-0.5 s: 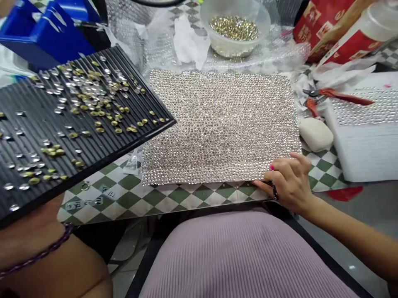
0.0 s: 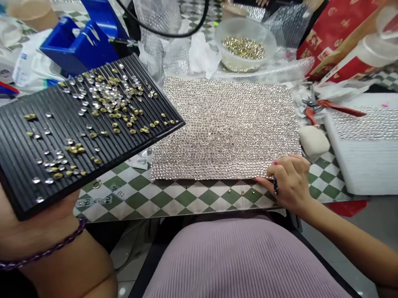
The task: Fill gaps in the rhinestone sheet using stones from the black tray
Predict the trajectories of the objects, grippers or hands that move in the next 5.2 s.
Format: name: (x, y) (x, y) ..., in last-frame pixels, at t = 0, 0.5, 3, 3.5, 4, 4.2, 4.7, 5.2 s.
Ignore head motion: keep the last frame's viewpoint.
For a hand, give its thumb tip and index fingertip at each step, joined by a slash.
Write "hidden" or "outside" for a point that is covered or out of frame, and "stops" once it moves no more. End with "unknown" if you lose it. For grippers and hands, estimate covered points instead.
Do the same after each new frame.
black ridged tray: hidden (108, 142) hidden hidden outside outside outside outside
black picker pen with pink tip: (275, 184) (274, 172) (320, 154) (323, 158) stops
silver rhinestone sheet: (228, 128) (229, 126) (272, 112) stops
right hand: (257, 176)/(270, 175) (256, 168)/(269, 164) (306, 152)/(301, 135) (307, 156)/(302, 139) unknown

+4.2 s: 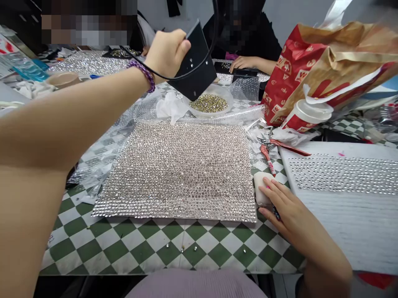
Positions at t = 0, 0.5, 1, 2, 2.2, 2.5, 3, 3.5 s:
black ridged tray: (194, 65) (203, 82) (207, 79) (219, 89) (218, 91) stops
black picker pen with pink tip: (276, 214) (276, 214) (277, 215) (277, 216) (277, 216) (277, 217) (278, 217) (288, 207)
left hand: (191, 44)/(187, 52) (201, 67)/(198, 63) (195, 62)/(203, 39) (217, 91)/(219, 91) (218, 94)/(218, 94) (213, 84)/(215, 83) (201, 86)/(204, 88) (189, 159)/(200, 163)

